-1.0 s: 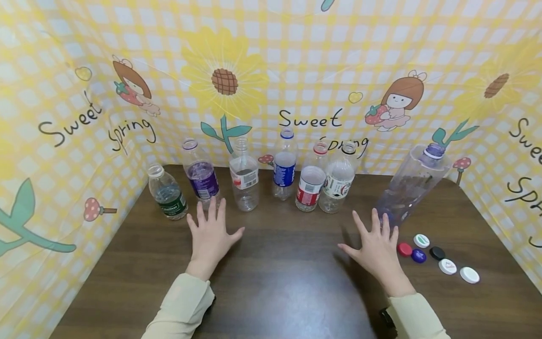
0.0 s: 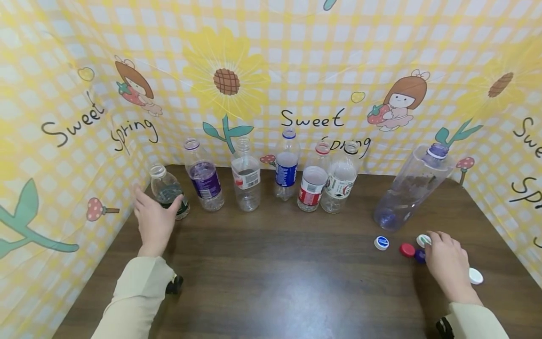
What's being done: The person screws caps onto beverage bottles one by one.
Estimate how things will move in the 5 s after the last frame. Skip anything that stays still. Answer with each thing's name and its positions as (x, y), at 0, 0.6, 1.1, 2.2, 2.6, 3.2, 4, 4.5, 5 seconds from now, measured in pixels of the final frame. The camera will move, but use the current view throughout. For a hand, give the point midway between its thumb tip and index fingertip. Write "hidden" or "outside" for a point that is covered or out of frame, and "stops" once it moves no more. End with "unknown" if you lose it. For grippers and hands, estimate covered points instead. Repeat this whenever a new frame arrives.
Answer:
small clear bottle with green label: (169, 192) (169, 193) (169, 193) (182, 204) (223, 213) (276, 227) (299, 230) stops
white cap with green logo: (423, 240) (422, 241) (423, 241) (406, 232) (379, 223) (333, 206) (308, 203) (306, 209) (305, 211)
left hand: (152, 189) (156, 193) (158, 194) (173, 203) (215, 211) (268, 223) (290, 229) stops
right hand: (415, 238) (411, 238) (413, 240) (393, 230) (367, 220) (321, 204) (295, 201) (294, 208) (292, 210)

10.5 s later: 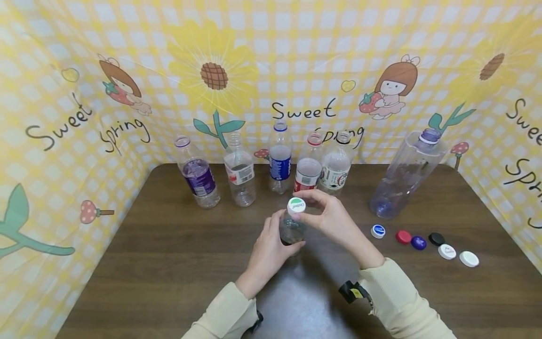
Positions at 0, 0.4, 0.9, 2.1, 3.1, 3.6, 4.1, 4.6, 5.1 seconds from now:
small clear bottle with green label: (292, 227) (279, 229) (192, 217) (148, 197) stops
white cap with green logo: (296, 205) (281, 204) (178, 194) (133, 174) stops
purple cap: (418, 242) (418, 242) hidden (417, 242) (418, 242) (417, 242) (418, 240) (420, 236) (417, 228)
left hand: (285, 225) (271, 224) (187, 216) (140, 198) (137, 197) (132, 199) (173, 184) (180, 169) (180, 167)
right hand: (284, 204) (303, 210) (376, 216) (407, 239) (406, 240) (406, 241) (408, 239) (409, 234) (404, 227)

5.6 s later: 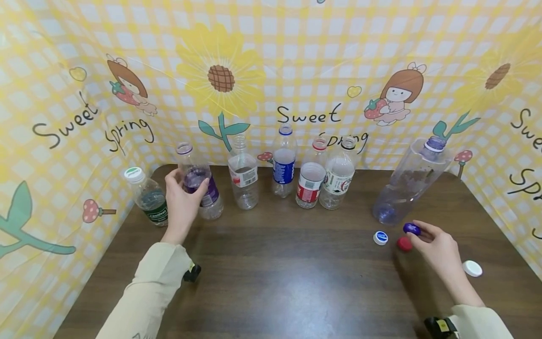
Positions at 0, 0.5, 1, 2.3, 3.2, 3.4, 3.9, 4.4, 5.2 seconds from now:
clear bottle with purple label: (199, 183) (212, 194) (271, 218) (301, 228) stops
purple cap: (412, 229) (398, 220) (370, 205) (310, 194) (306, 196) stops
left hand: (187, 175) (201, 190) (261, 212) (293, 222) stops
right hand: (397, 228) (385, 219) (356, 204) (299, 194) (295, 196) stops

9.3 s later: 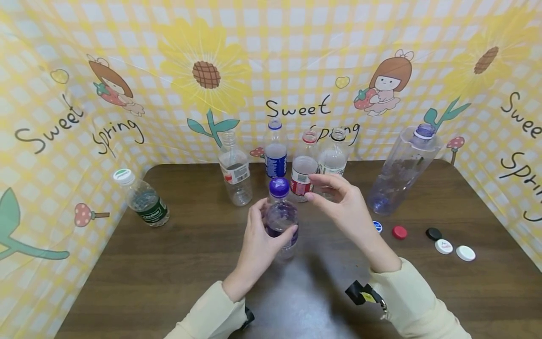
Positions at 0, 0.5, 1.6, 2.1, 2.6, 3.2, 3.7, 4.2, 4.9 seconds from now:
clear bottle with purple label: (280, 218) (228, 199) (189, 181) stops
purple cap: (279, 186) (214, 167) (173, 150) stops
plain white cap: (465, 253) (465, 253) (465, 253) (463, 251) (463, 251) (463, 251) (463, 250) (465, 245) (454, 223)
left hand: (272, 211) (218, 194) (179, 174) (177, 172) (173, 170) (196, 175) (220, 165) stops
right hand: (299, 187) (345, 203) (460, 239) (452, 247) (451, 246) (454, 251) (453, 250) (456, 245) (442, 221)

